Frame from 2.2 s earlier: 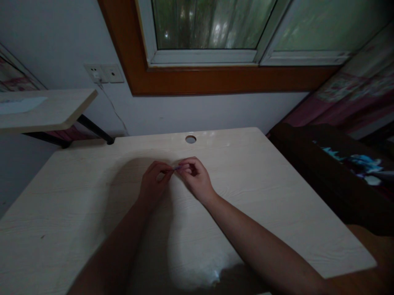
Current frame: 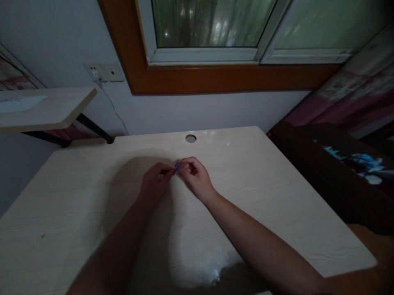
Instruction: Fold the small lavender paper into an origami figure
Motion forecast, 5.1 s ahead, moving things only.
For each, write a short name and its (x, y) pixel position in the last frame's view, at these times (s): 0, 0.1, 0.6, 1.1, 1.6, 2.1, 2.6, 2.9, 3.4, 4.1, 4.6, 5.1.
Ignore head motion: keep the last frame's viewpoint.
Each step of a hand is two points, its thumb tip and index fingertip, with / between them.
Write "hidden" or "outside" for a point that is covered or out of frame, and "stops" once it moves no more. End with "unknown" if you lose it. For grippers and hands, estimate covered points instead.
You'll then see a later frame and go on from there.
left hand: (173, 171)/(173, 172) (174, 172)/(173, 172) (174, 174)/(173, 166) (174, 173)/(171, 165) (177, 176)/(172, 165) (177, 176)/(171, 163) (168, 167)/(167, 162) (170, 170)/(170, 160) (175, 173)/(177, 169) (172, 171)/(173, 166) (172, 171)/(172, 170) (170, 169)/(168, 164)
right hand: (179, 169)/(180, 165) (178, 169)/(181, 163) (179, 168)/(184, 160) (179, 168)/(185, 159) (178, 168)/(183, 160) (178, 169)/(183, 160) (180, 168)/(185, 160) (180, 167)/(182, 161) (179, 167)/(180, 165) (177, 171)/(177, 168) stops

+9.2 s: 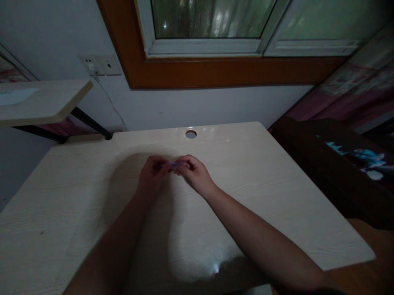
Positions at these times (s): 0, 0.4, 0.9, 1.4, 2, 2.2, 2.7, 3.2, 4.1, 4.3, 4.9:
left hand: (170, 165)/(165, 162) (173, 168)/(169, 165) (172, 166)/(170, 165) (170, 166)/(169, 164) (172, 167)/(169, 166) (173, 168)/(169, 166) (173, 169)/(171, 167) (172, 167)/(171, 167) (174, 166)/(171, 167) (175, 167)/(172, 168) (173, 165)/(171, 165)

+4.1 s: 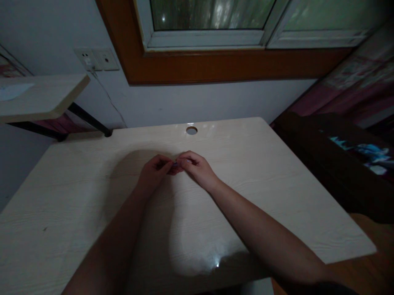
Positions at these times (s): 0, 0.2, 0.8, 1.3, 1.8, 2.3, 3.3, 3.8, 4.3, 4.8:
left hand: (174, 163)/(171, 164) (176, 163)/(172, 165) (173, 161)/(172, 161) (176, 164)/(175, 166) (175, 162)/(175, 167) (174, 162)/(175, 167) (174, 162)/(173, 167) (177, 166)/(176, 171) stops
right hand: (178, 161)/(178, 161) (178, 161)/(179, 163) (178, 162)/(180, 161) (179, 163)/(180, 160) (180, 161)/(181, 157) (180, 161)/(181, 157) (179, 163)/(180, 156) (180, 161)/(182, 154) (179, 163)/(182, 158) (177, 165)/(180, 154)

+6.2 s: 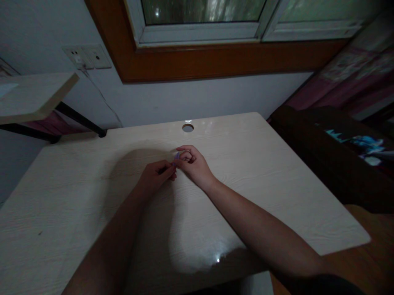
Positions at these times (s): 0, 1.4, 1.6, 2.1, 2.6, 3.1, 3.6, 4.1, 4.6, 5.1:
left hand: (176, 167)/(175, 175) (174, 167)/(172, 173) (174, 167)/(172, 173) (175, 166)/(174, 172) (176, 169)/(176, 176) (172, 164)/(173, 169) (173, 166)/(174, 173) (173, 165)/(172, 173) (169, 163)/(170, 168) (173, 165)/(172, 169)

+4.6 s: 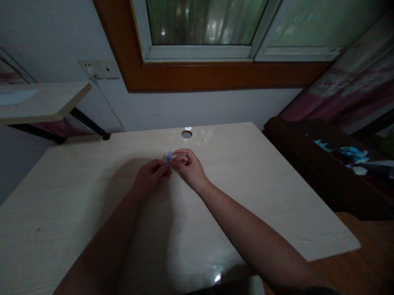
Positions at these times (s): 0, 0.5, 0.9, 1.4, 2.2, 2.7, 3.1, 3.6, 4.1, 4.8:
left hand: (168, 165)/(168, 170) (171, 167)/(170, 172) (172, 168)/(171, 174) (174, 171)/(172, 176) (173, 171)/(173, 176) (170, 166)/(171, 172) (169, 164)/(167, 166) (169, 163)/(167, 166) (171, 166)/(168, 162) (169, 165)/(165, 158)

